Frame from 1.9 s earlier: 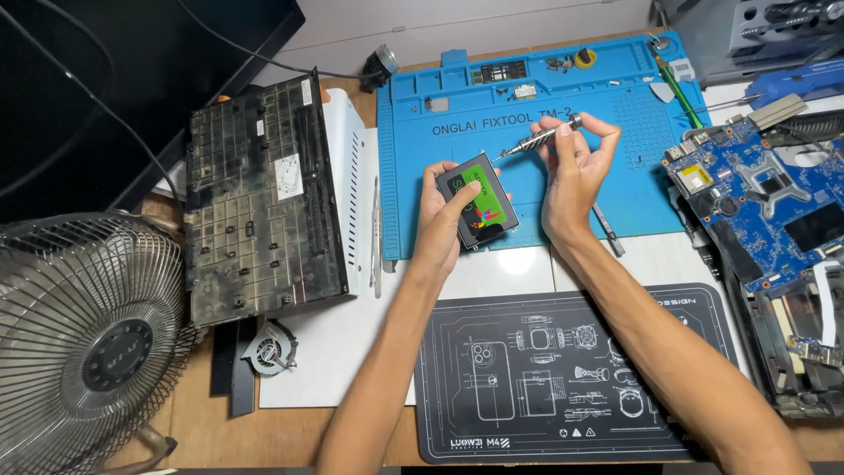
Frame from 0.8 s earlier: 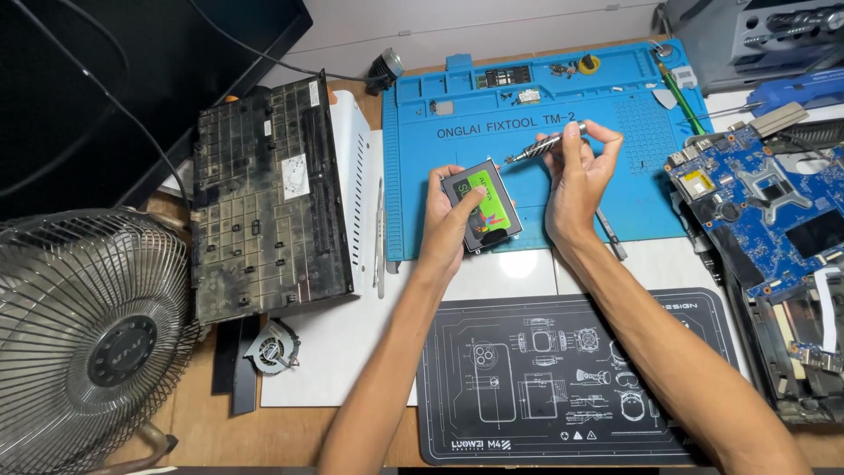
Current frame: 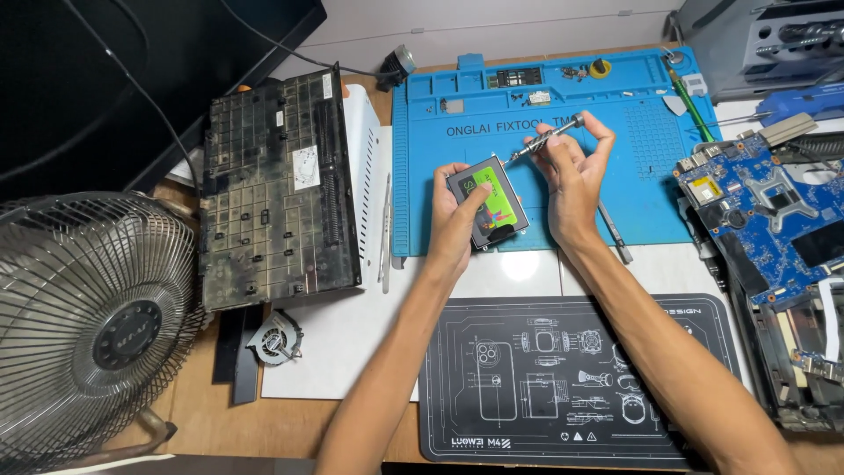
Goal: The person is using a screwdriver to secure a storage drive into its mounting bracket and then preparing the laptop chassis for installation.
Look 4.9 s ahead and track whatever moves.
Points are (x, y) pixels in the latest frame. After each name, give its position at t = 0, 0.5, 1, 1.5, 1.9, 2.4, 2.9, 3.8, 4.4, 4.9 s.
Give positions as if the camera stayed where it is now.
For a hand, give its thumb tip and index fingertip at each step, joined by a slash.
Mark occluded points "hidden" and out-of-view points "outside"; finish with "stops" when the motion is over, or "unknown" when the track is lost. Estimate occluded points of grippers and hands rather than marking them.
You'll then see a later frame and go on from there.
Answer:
SSD with green label in metal bracket: (488, 203) (487, 203) (486, 202) (481, 199) (459, 191) (449, 190) (450, 189) (455, 190) (456, 189) (484, 210)
metal precision screwdriver: (545, 139) (546, 140) (544, 140) (544, 140) (538, 142) (512, 150) (493, 112) (438, 94) (448, 92) (471, 91)
left hand: (492, 185)/(469, 167) (491, 183)/(469, 167) (492, 185)/(469, 167) (484, 182)/(460, 165) (457, 173)/(420, 159) (440, 177)/(415, 160) (439, 181)/(418, 162) (437, 186)/(449, 182) (440, 185)/(451, 183) (475, 196)/(462, 168)
right hand: (551, 134)/(583, 116) (551, 135)/(587, 120) (550, 133)/(584, 116) (541, 135)/(553, 122) (536, 136)/(542, 130) (511, 151)/(512, 140) (489, 108)/(489, 98) (433, 98)/(434, 97) (449, 90)/(451, 86) (480, 89)/(483, 91)

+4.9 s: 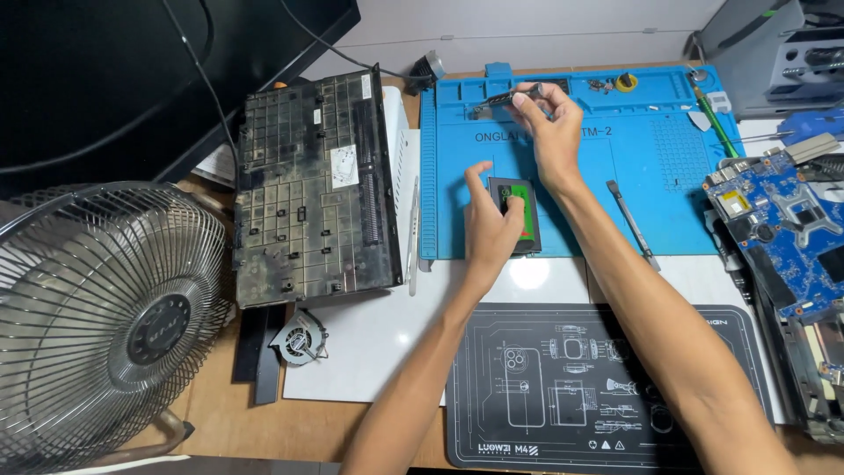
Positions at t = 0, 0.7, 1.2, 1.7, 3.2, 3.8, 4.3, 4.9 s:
left hand: (509, 200)/(496, 172) (488, 165)/(486, 167) (490, 112)/(471, 101) (477, 108)/(471, 105) (485, 103)/(474, 90) (476, 103)/(475, 107) stops

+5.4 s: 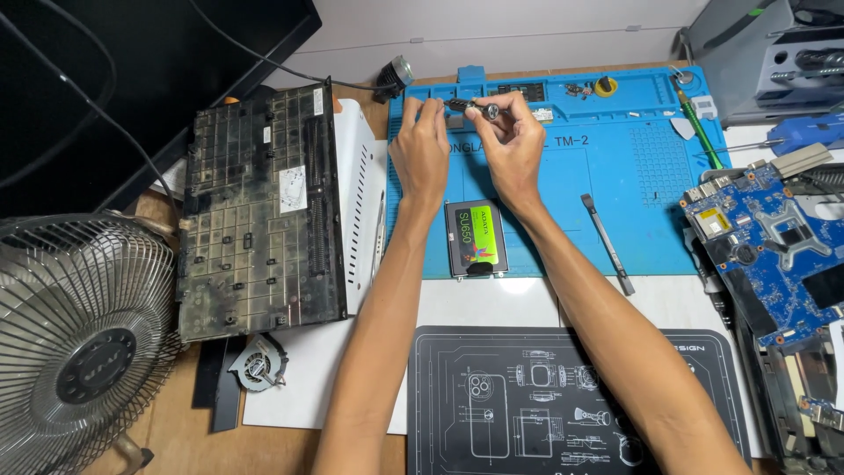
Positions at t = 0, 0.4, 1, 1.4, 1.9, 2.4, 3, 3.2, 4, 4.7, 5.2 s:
metal precision screwdriver: (470, 107) (468, 108) (463, 113) (463, 113) (458, 118) (468, 110) (479, 105) (485, 102) (514, 101) (527, 123) (590, 189)
left hand: (440, 108)/(440, 110) (437, 108)/(439, 111) (437, 111)/(440, 112) (438, 112)/(441, 114) (437, 118)/(440, 119) (437, 113)/(435, 114) (425, 116)/(427, 114) (431, 112)/(427, 125) outside outside outside
right hand: (471, 111)/(476, 103) (468, 112)/(474, 103) (461, 117)/(468, 111) (461, 117)/(469, 113) (456, 122)/(463, 117) (464, 114)/(472, 109) (478, 105)/(485, 106) (486, 102)/(493, 101) (523, 97)/(522, 104) (540, 115)/(541, 112) (614, 186)/(607, 176)

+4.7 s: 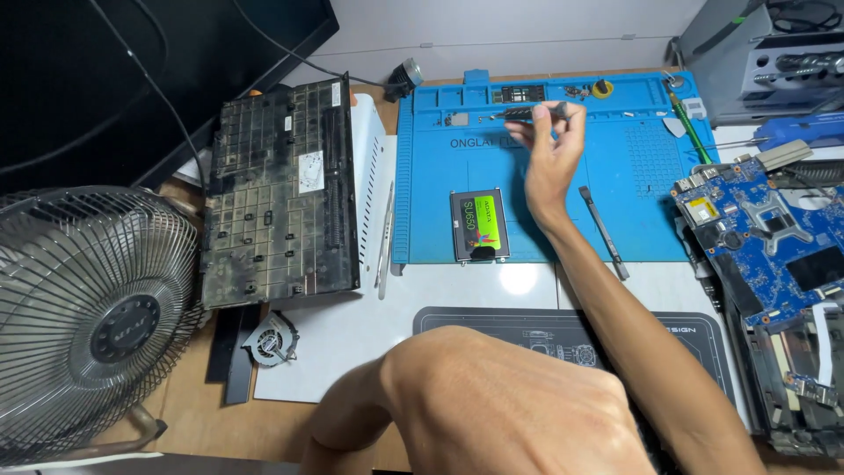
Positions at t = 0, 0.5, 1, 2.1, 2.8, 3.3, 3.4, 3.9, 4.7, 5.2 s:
metal precision screwdriver: (531, 115) (590, 178) (584, 200) (597, 188) (606, 189) (600, 189) (600, 190) (599, 191) (607, 195) (593, 203)
left hand: (703, 464)/(709, 444) outside/(585, 444) outside (543, 218)/(543, 208) (535, 199)/(530, 203) (546, 207)/(541, 203) (547, 206)/(542, 203) (545, 205)/(543, 205) (531, 181)/(509, 164) (506, 209)/(462, 166)
right hand: (544, 107)/(545, 105) (612, 173)/(605, 166) (577, 202)/(587, 186) (587, 193)/(598, 176) (600, 191)/(613, 176) (590, 195)/(606, 178) (590, 196)/(605, 178) (586, 194)/(604, 180) (600, 191)/(619, 186) (584, 204)/(614, 203)

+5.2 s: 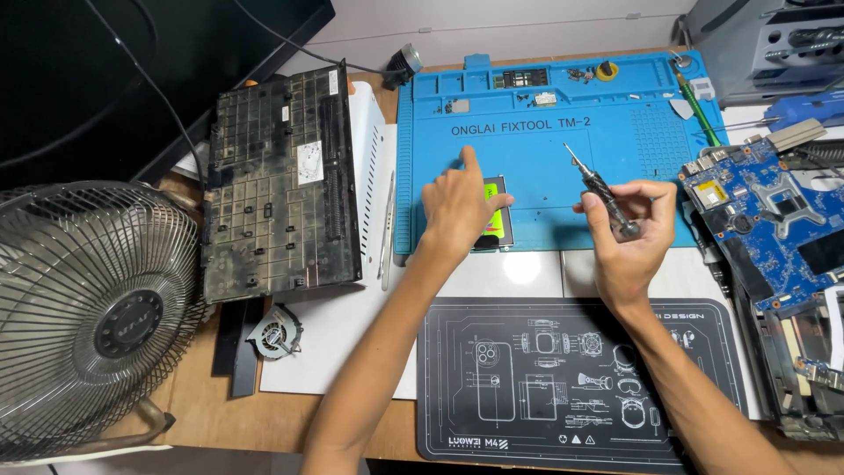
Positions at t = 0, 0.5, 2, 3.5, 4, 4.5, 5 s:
SSD with green label in metal bracket: (485, 215) (485, 215) (475, 162) (465, 164) (468, 167) stops
metal precision screwdriver: (600, 191) (582, 200) (582, 196) (561, 214) (548, 226) stops
left hand: (510, 199)/(464, 156) (505, 201)/(466, 158) (475, 127)/(490, 151) (474, 154)/(476, 138) (473, 157)/(477, 145) (482, 170)/(476, 145) (483, 169)/(479, 148)
right hand: (591, 193)/(622, 191) (573, 205)/(599, 194) (575, 202)/(594, 188) (552, 218)/(562, 197) (538, 227)/(547, 212) (536, 229)/(543, 213) (534, 231)/(541, 216)

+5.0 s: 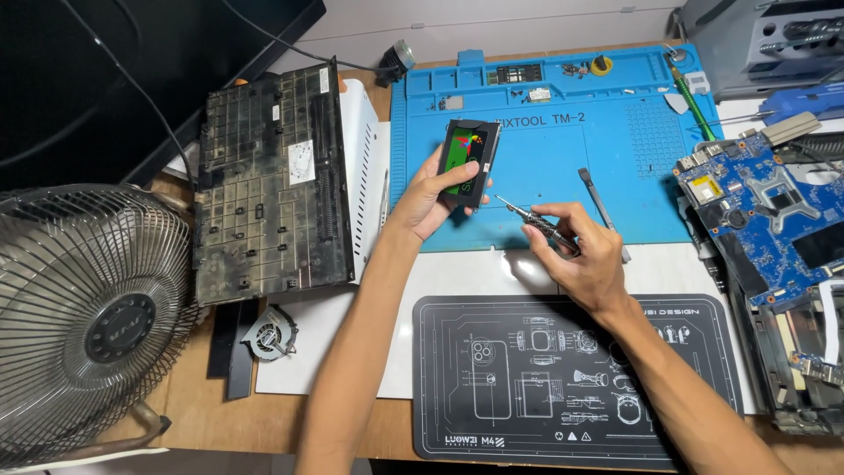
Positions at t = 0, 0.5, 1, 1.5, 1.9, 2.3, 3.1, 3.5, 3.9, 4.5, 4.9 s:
SSD with green label in metal bracket: (468, 162) (473, 166) (475, 167) (480, 172) stops
metal precision screwdriver: (541, 226) (536, 228) (531, 227) (532, 234) (524, 235) stops
left hand: (478, 167)/(474, 145) (482, 170)/(481, 148) (483, 174)/(484, 147) (491, 188)/(489, 148) stops
right hand: (531, 228)/(537, 213) (522, 230)/(528, 214) (519, 233)/(522, 214) (517, 241)/(524, 225) (512, 249)/(519, 224) (515, 245)/(521, 230) (519, 242)/(520, 237) (521, 239)/(521, 239) (518, 242)/(522, 236) (510, 247)/(516, 224) (513, 246)/(518, 233)

